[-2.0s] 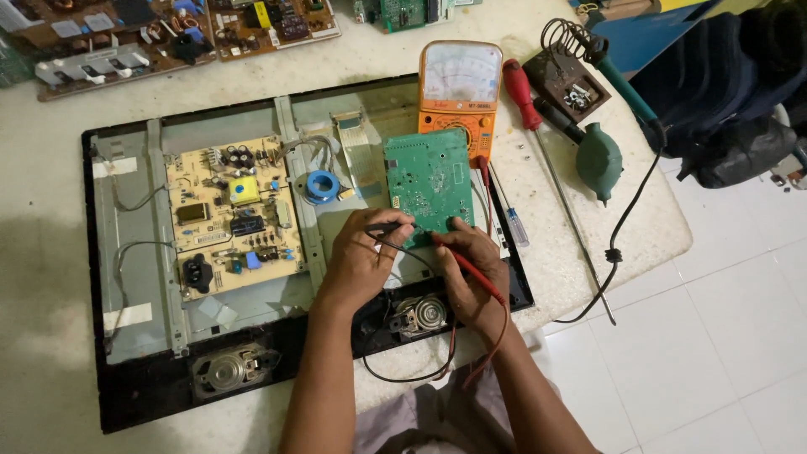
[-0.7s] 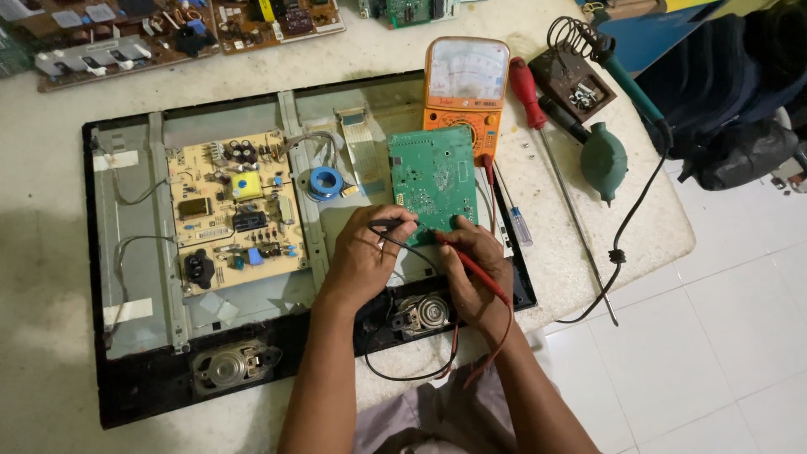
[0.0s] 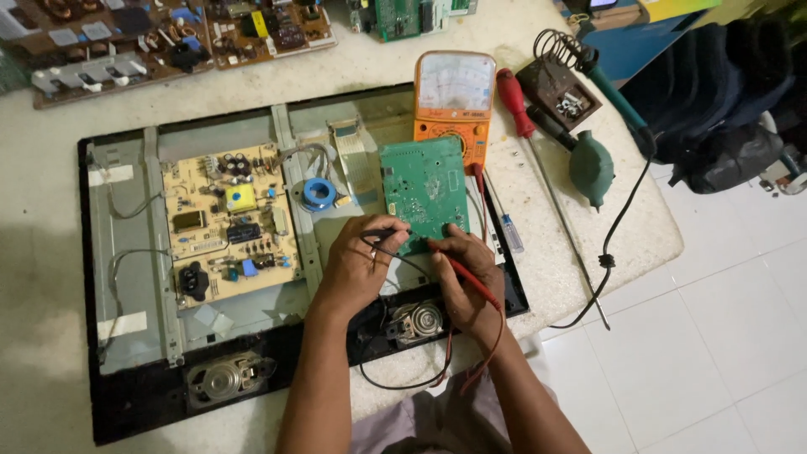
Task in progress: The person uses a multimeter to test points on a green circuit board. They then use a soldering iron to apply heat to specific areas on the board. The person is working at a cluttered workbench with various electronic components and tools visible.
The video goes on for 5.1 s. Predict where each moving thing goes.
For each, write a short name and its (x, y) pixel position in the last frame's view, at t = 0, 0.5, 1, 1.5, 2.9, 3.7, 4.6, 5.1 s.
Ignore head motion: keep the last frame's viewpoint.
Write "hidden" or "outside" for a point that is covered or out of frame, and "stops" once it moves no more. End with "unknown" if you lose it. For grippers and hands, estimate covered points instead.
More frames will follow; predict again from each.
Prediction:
black multimeter probe: (378, 233) (379, 235) (369, 228) (363, 226) (367, 228) (372, 232) (363, 233) (362, 232)

